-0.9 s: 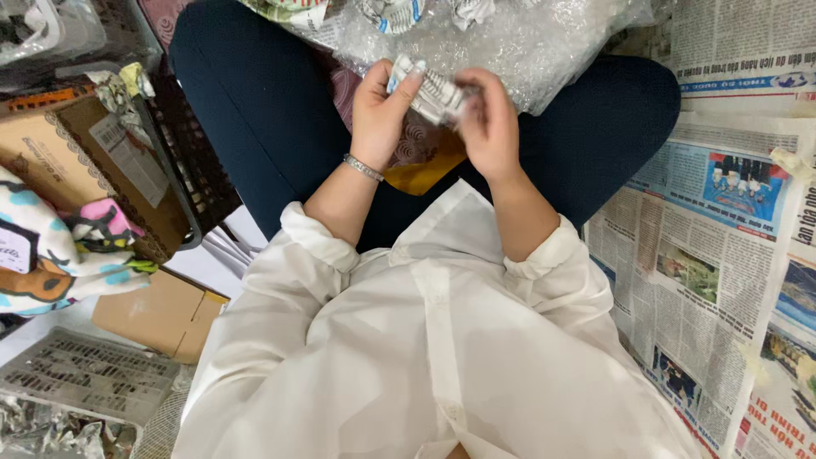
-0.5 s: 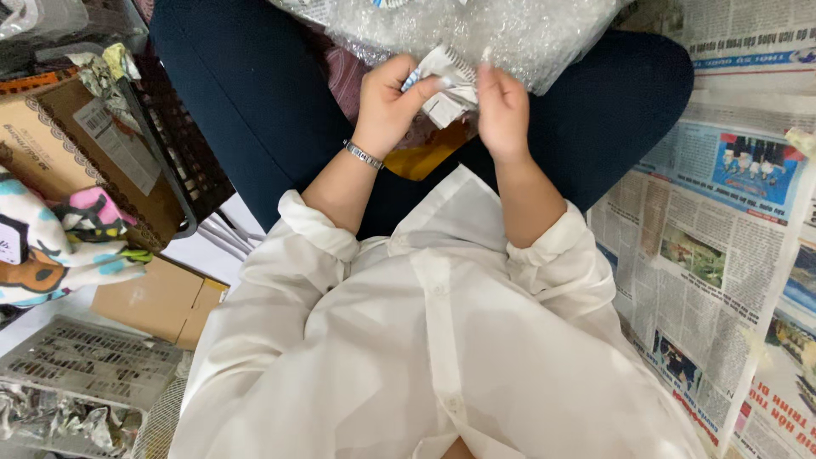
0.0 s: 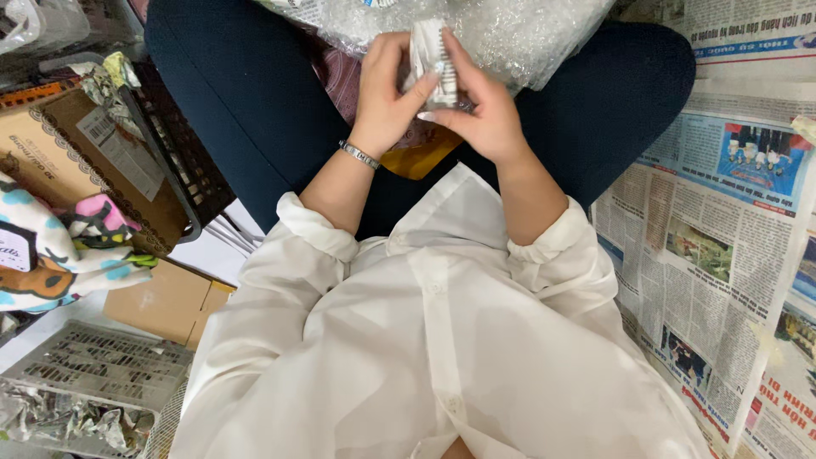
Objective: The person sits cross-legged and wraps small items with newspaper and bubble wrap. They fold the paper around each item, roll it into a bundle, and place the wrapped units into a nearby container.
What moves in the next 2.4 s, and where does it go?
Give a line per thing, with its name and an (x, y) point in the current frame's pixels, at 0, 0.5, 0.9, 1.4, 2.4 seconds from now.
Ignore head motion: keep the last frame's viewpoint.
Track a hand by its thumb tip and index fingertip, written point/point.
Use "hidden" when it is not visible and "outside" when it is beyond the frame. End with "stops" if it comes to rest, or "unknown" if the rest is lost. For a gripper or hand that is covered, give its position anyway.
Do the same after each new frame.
crumpled newspaper piece: (433, 64) (431, 64) (453, 93) (438, 100) (477, 74)
left hand: (436, 76)/(420, 49) (418, 77)/(417, 71) (407, 91)/(405, 98) (422, 94)/(399, 106) (398, 131)/(379, 140)
right hand: (436, 110)/(450, 37) (469, 73)/(459, 61) (522, 51)/(499, 47) (438, 120)/(457, 86) (503, 120)/(512, 101)

